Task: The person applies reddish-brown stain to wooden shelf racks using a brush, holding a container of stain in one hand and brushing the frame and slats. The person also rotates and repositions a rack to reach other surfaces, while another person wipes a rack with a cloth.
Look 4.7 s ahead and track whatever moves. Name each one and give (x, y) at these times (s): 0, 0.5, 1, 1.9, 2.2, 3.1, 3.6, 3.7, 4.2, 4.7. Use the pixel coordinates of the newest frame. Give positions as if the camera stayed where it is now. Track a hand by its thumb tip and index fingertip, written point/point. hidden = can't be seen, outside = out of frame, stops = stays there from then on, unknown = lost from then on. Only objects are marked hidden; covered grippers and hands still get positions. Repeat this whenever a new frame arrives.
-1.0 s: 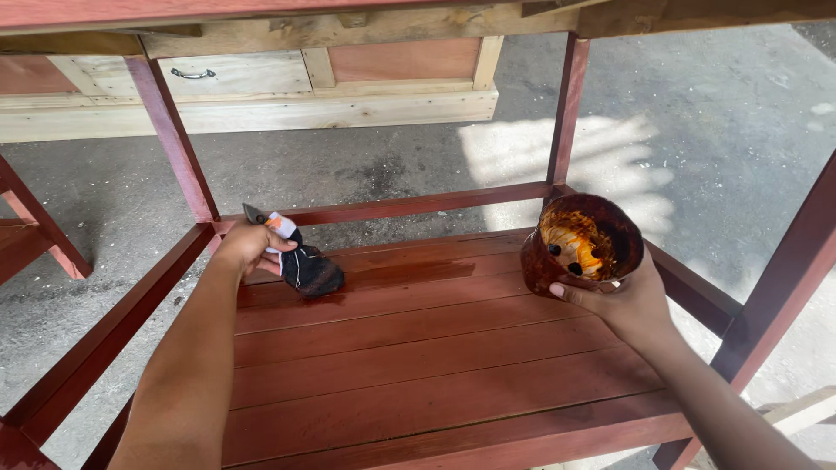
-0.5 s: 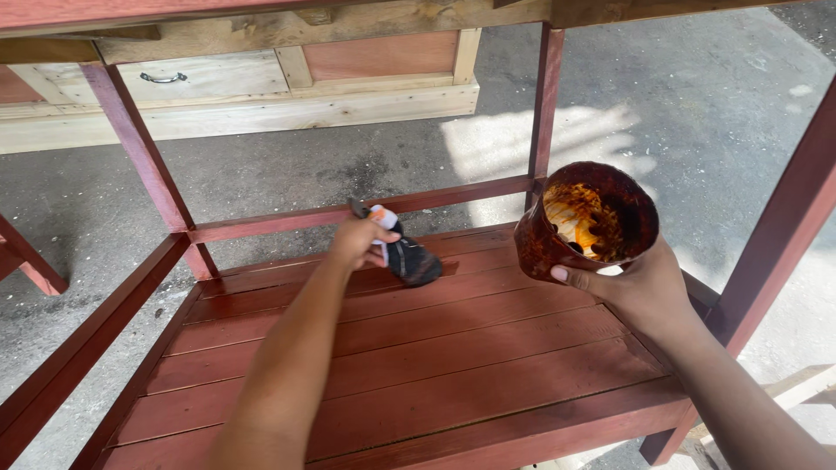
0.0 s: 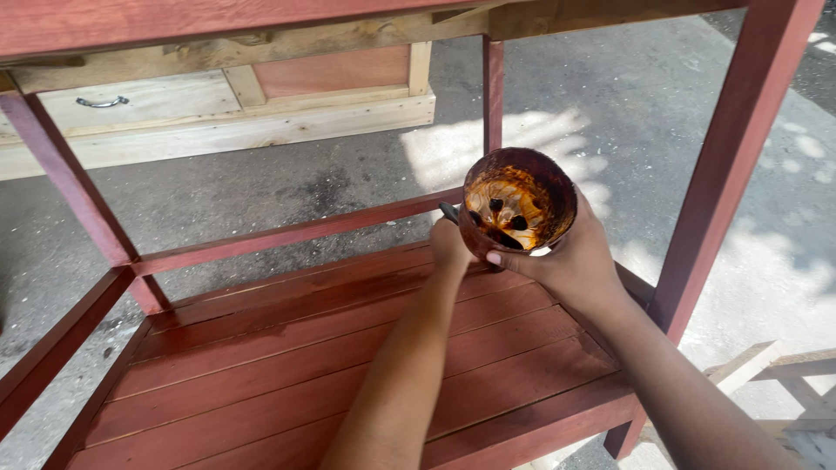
dark cloth-wrapped stain brush: (452, 214) (348, 260) (375, 254) (433, 241) (475, 235) (428, 244) (241, 289) (215, 299) (149, 266) (326, 244)
round stain-coated plastic container: (517, 208) (514, 209) (501, 222) (564, 385) (545, 384) (543, 337) (444, 261) (430, 258) (458, 235) (495, 235)
left hand: (478, 200)/(472, 215) (355, 238)/(343, 238) (378, 231)/(368, 227) (437, 220)/(430, 220) (478, 212)/(469, 212) (427, 221)/(421, 226) (237, 267)/(231, 271) (209, 273)/(200, 278) (161, 259)/(152, 265) (339, 232)/(328, 236)
right hand: (490, 257)/(529, 180) (489, 258)/(524, 181) (484, 276)/(514, 196) (563, 432)/(566, 331) (544, 422)/(557, 330) (532, 388)/(559, 287) (445, 311)/(463, 236) (431, 306)/(450, 235) (448, 283)/(475, 205) (482, 283)/(513, 215)

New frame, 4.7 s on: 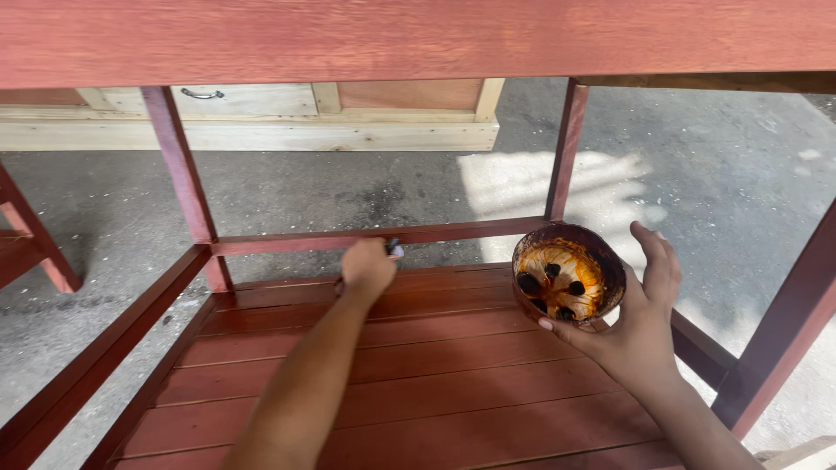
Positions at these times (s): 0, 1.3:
dark cloth-wrapped stain brush: (387, 255) (351, 271)
round stain-coated plastic container: (567, 275) (540, 292)
left hand: (401, 245)/(389, 247) (351, 246)/(345, 252)
right hand: (546, 321)/(590, 258) (541, 335)/(572, 259)

